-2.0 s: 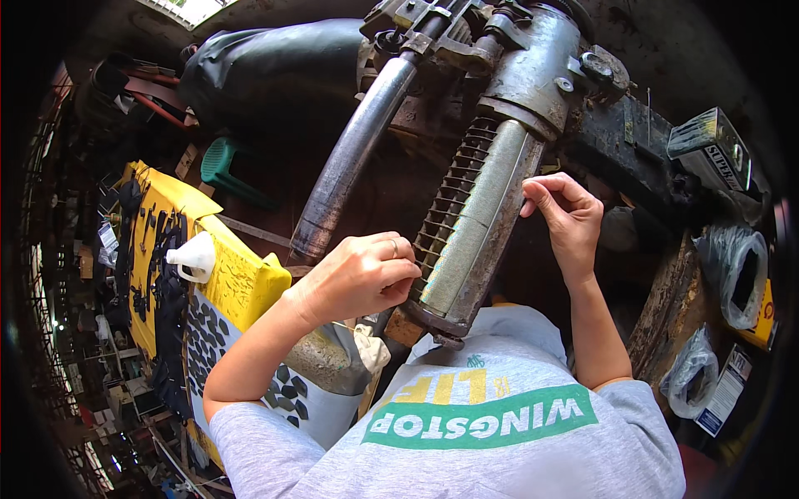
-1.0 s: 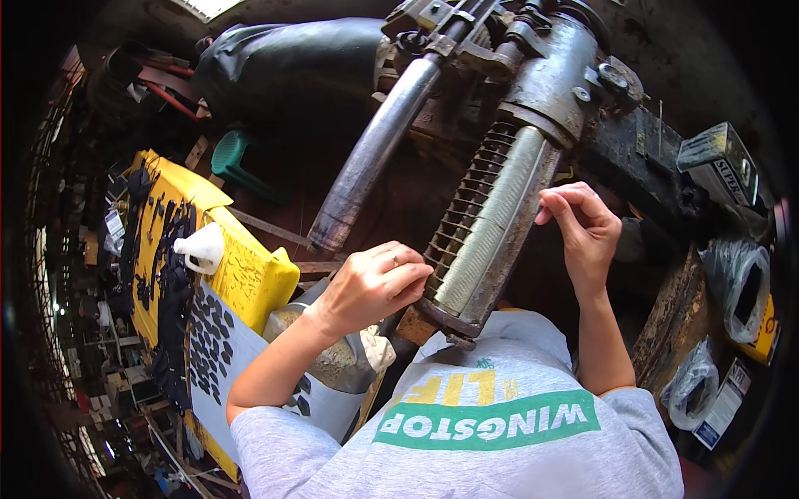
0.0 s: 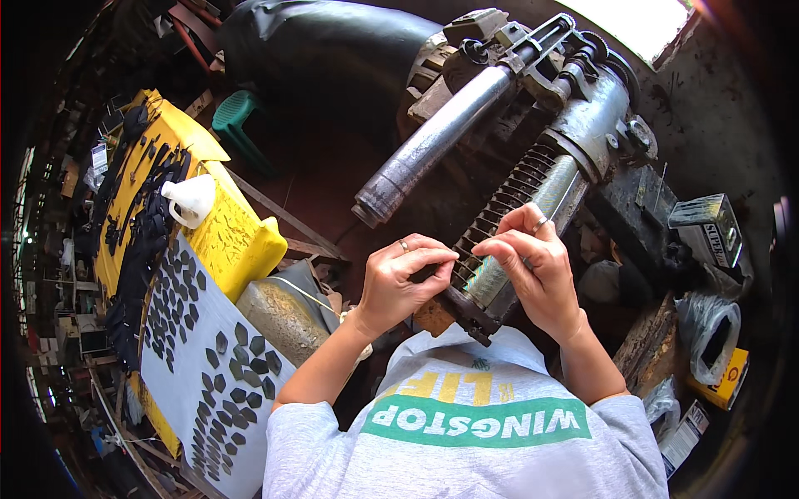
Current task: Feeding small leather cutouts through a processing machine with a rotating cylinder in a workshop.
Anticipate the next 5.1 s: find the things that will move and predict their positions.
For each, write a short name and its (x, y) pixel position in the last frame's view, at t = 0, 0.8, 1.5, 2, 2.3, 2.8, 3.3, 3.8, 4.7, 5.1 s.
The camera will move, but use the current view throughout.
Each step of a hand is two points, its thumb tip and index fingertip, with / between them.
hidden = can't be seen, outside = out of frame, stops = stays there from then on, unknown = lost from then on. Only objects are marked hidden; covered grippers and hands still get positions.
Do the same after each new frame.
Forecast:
left hand: (450, 266)/(455, 255) (438, 264)/(440, 257) (441, 262)/(443, 255) (455, 272)/(453, 263) (455, 271)/(452, 261) (436, 275)/(451, 262) (444, 266)/(446, 246) (471, 272)/(471, 262) (466, 271)/(462, 270) (461, 269)/(461, 263)
right hand: (487, 254)/(486, 249) (595, 245)/(607, 242) (483, 263)/(481, 249) (468, 272)/(465, 262) (468, 268)/(464, 261) (468, 267)/(468, 262) (472, 254)/(472, 247) (544, 217)/(542, 227) (604, 202)/(598, 215) (603, 210)/(602, 217)

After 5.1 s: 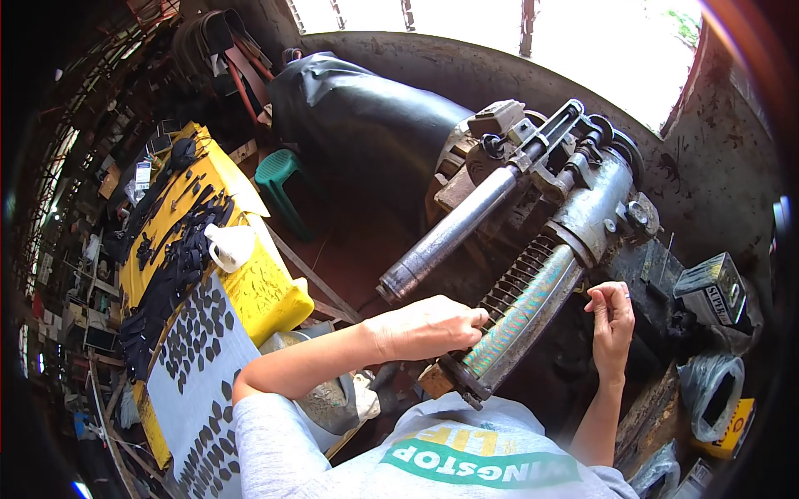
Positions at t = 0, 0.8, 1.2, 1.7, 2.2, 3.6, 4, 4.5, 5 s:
left hand: (464, 344)/(464, 338) (453, 349)/(471, 342) (455, 349)/(473, 341) (456, 344)/(474, 340) (452, 342)/(462, 336) (455, 341)/(468, 341) (453, 340)/(471, 341) (453, 333)/(470, 334) (462, 325)/(455, 321)
right hand: (596, 291)/(595, 297) (597, 311)/(603, 312) (627, 291)/(631, 280) (627, 293)/(622, 292) (614, 293)/(609, 292) (615, 299)/(611, 300) (602, 293)/(600, 290) (576, 308)/(578, 298) (579, 303)/(575, 293)

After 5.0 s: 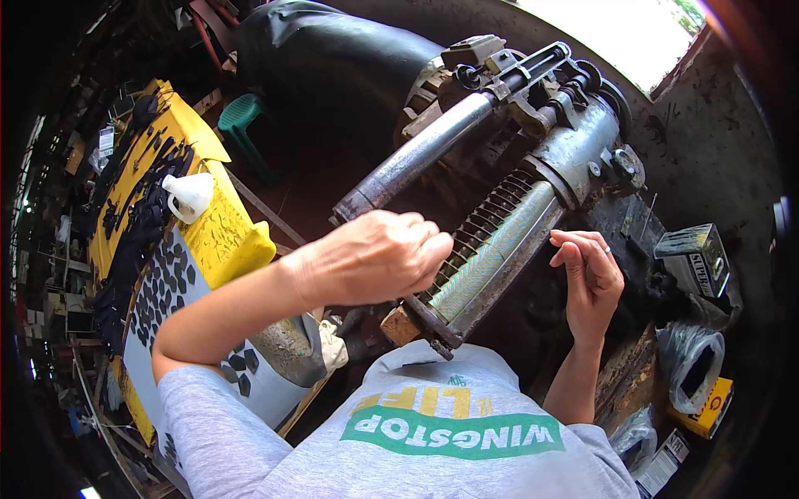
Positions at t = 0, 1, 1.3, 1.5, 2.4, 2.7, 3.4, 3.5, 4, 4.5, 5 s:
left hand: (428, 263)/(420, 258) (399, 255)/(399, 247) (419, 284)/(423, 271) (418, 286)/(426, 273) (425, 288)/(430, 283) (425, 286)/(428, 275) (424, 287)/(424, 280) (423, 284)/(423, 277) (421, 287)/(425, 279) (422, 287)/(424, 277) (421, 289)/(431, 285)
right hand: (562, 245)/(558, 234) (539, 224)/(540, 203) (535, 226)/(535, 203) (531, 225)/(531, 202) (529, 222)/(521, 207) unknown

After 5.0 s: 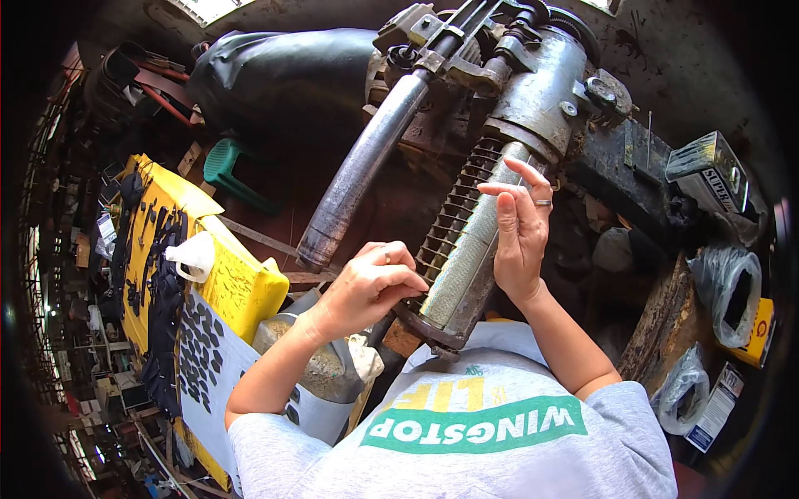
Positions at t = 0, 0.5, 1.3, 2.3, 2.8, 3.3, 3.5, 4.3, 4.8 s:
left hand: (415, 295)/(422, 289) (419, 297)/(421, 288) (418, 295)/(413, 291) (420, 285)/(408, 282) (429, 290)/(427, 286) (432, 286)/(434, 278) (432, 282)/(430, 279) (415, 265)/(409, 265) (387, 246)/(389, 228)

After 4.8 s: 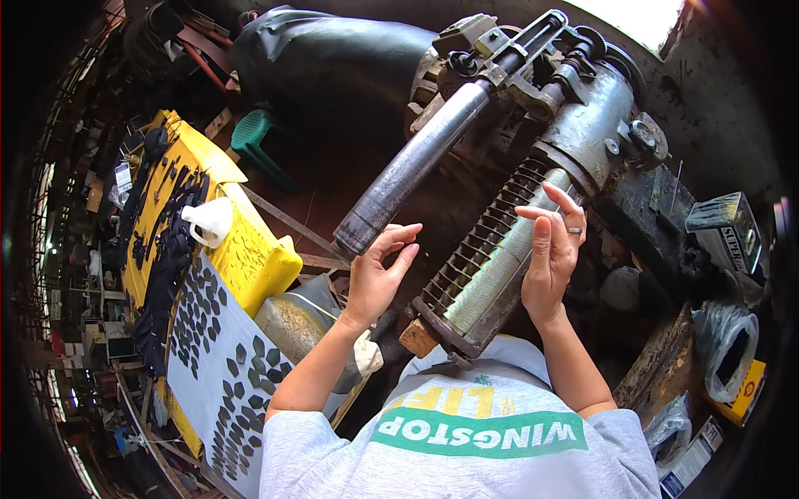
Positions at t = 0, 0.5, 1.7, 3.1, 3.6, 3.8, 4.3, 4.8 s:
left hand: (416, 245)/(421, 227) (448, 272)/(455, 258) (458, 278)/(463, 271) (466, 279)/(468, 274) (474, 276)/(470, 272) (467, 273)/(462, 270) (462, 269)/(456, 265) (451, 259)/(467, 237)
right hand: (543, 222)/(521, 213) (540, 222)/(520, 213) (542, 220)/(517, 214) (543, 219)/(516, 218) (544, 222)/(519, 215) (528, 225)/(521, 212) (474, 284)/(478, 275) (478, 278)/(480, 274)

